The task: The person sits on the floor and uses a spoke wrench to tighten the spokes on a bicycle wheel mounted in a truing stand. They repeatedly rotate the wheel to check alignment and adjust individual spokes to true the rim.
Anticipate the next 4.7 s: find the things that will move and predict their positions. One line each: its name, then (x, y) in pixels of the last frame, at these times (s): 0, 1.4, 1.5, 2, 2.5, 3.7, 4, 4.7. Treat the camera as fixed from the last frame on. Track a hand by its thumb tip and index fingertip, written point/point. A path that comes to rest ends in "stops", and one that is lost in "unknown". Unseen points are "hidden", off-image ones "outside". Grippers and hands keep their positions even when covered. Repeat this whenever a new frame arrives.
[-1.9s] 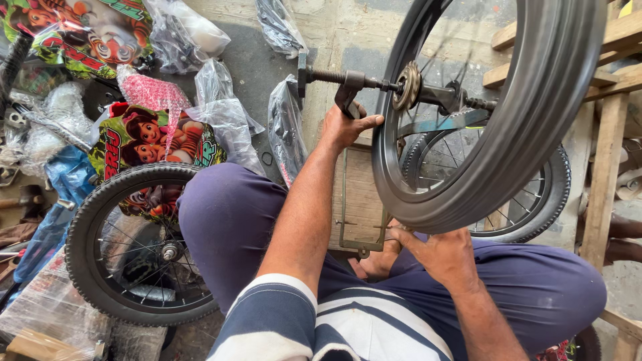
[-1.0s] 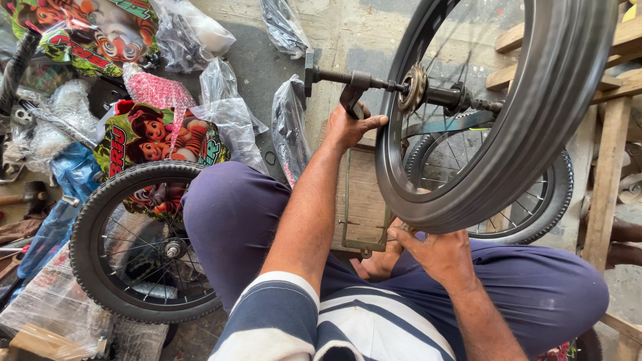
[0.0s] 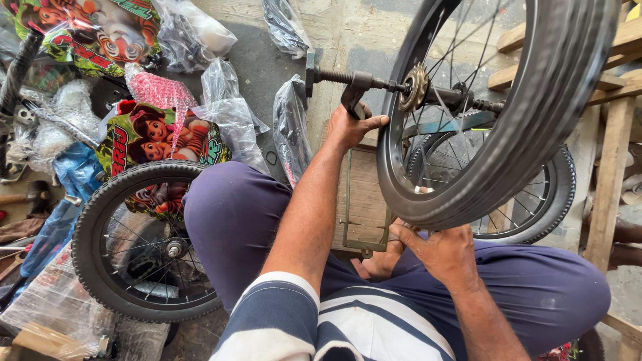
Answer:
black bicycle wheel with sprocket: (490, 102) (481, 109) (480, 112) (483, 111) (483, 109) (450, 83) (454, 82) (455, 76)
round silver spoke wrench: (422, 191) (407, 152) (403, 154) (399, 154) (407, 157) (401, 137) (406, 145) (403, 145)
left hand: (387, 122)/(367, 120) (382, 146)/(375, 149) (381, 147)/(376, 151) (383, 148)/(376, 152) (382, 148)/(377, 151) (262, 27)/outside outside (376, 148)/(372, 151)
right hand: (394, 231)/(404, 221) (415, 150)/(411, 142) (406, 147)/(405, 144) (400, 153)/(401, 134) (412, 151)/(413, 146) (399, 139)/(400, 130) (402, 139)/(407, 134) (394, 152)/(411, 146)

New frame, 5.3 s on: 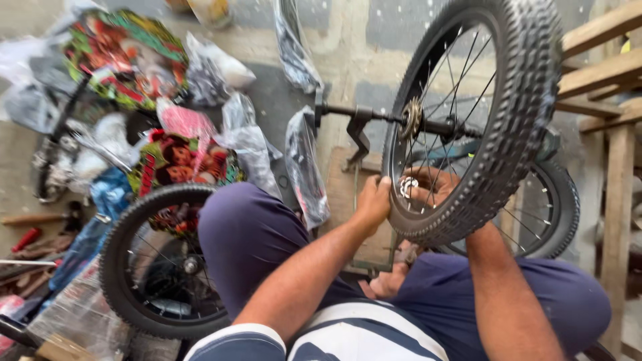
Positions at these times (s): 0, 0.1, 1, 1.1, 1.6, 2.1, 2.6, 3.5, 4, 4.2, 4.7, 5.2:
round silver spoke wrench: (407, 187) (412, 185) (407, 181) (407, 180) (419, 174) (406, 176) (401, 176) stops
right hand: (412, 192)/(408, 175) (416, 181)/(417, 171) (393, 193)/(413, 178) (395, 190)/(408, 173) (410, 177)/(420, 165) (403, 186)/(405, 166) (405, 180)/(401, 167) (399, 181)/(401, 181) (400, 182)/(399, 170) (406, 188)/(409, 167) (403, 186)/(399, 172) (405, 182)/(401, 167)

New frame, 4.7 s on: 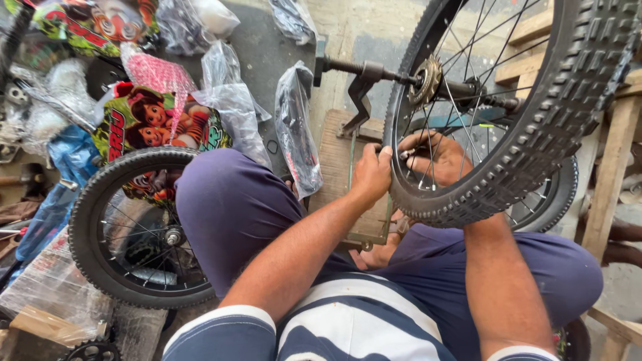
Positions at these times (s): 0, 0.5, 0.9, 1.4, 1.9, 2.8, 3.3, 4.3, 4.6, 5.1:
round silver spoke wrench: (407, 153) (408, 152) (423, 142) (412, 149) (412, 148) (460, 188) (492, 215) hidden hidden hidden
left hand: (387, 147)/(378, 146) (387, 146)/(379, 146) (389, 152)/(375, 159) (390, 148)/(381, 156) (389, 149)/(382, 153) (395, 108)/(377, 107) (396, 105)/(372, 99) (396, 103)/(371, 91) stops
right hand: (410, 162)/(407, 147) (413, 158)/(410, 141) (430, 147)/(427, 137) (419, 163)/(418, 137) (415, 156)/(419, 137) (416, 219)/(425, 206) (463, 204)/(467, 196) (409, 209)/(413, 199) (412, 211)/(415, 205) (428, 213)/(423, 206)

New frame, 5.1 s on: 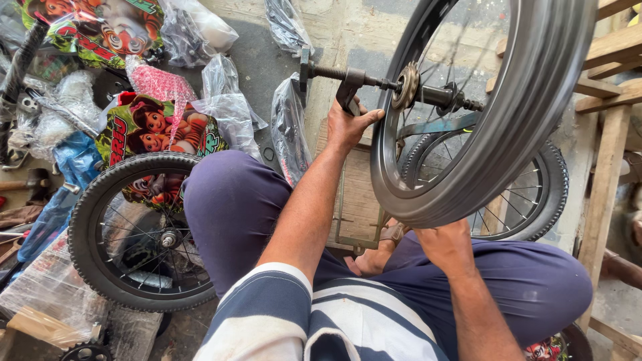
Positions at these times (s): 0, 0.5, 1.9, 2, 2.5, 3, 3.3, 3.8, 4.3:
round silver spoke wrench: hidden hidden (418, 167) (412, 155) (398, 151) (396, 153) (394, 154) (397, 153) (399, 148)
left hand: (383, 113)/(358, 101) (382, 111)/(358, 99) (377, 158)/(366, 164) (379, 161)/(369, 165) (379, 157)/(373, 159) stops
right hand: (413, 216)/(409, 209) (491, 185)/(483, 170) (418, 160)/(415, 149) (413, 151)/(412, 144) (400, 154)/(405, 142) (385, 161)/(405, 150) (399, 156)/(395, 145) (398, 165)/(401, 145) (402, 151)/(400, 139)

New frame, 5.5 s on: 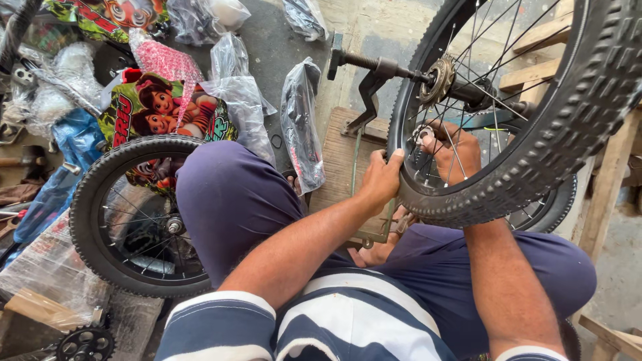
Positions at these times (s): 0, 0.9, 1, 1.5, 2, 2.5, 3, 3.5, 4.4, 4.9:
round silver spoke wrench: (423, 136) (415, 135) (415, 136) (418, 146) (412, 149) (413, 146) (412, 149) (413, 148) (423, 150) (420, 147)
left hand: (400, 149)/(387, 153) (399, 154)/(388, 157) (399, 153)/(389, 156) (398, 150)/(389, 153) (398, 151)/(389, 154) (399, 152)/(389, 155) (397, 153)/(390, 155) (396, 151)/(388, 156) (437, 161)/(417, 135) (413, 136)/(406, 130)
right hand: (425, 137)/(428, 126) (419, 138)/(425, 123) (420, 140)/(425, 126) (423, 147)/(424, 133) (415, 152)/(412, 138) (416, 156)/(417, 142) (413, 164)/(422, 141) (412, 161)/(415, 140) (422, 147)/(425, 130) (417, 143)/(415, 135)

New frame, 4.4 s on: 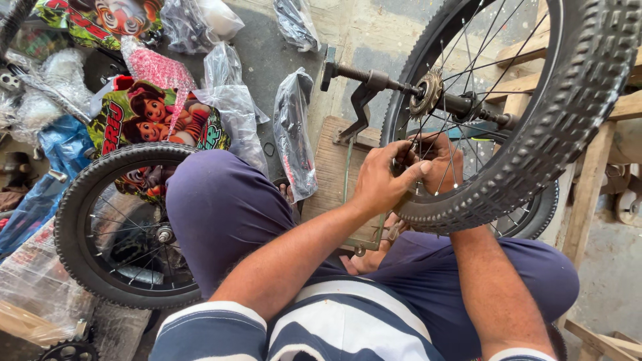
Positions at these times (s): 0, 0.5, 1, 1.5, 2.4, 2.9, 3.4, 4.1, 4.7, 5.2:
round silver spoke wrench: (414, 157) (412, 154) (410, 151) (406, 152) (535, 230) hidden hidden hidden hidden hidden
left hand: (429, 168)/(409, 143) (405, 144)/(399, 138) (391, 156)/(380, 144) (391, 157)/(380, 145) (391, 116)/(372, 109) stops
right hand: (414, 154)/(416, 139) (409, 151)/(407, 143) (407, 160)/(417, 144) (402, 158)/(406, 142) (499, 238)/(505, 195) (430, 218)/(426, 205) (536, 99)/(540, 66) (415, 197)/(418, 174) (443, 210)/(438, 194) (432, 224)/(426, 217)

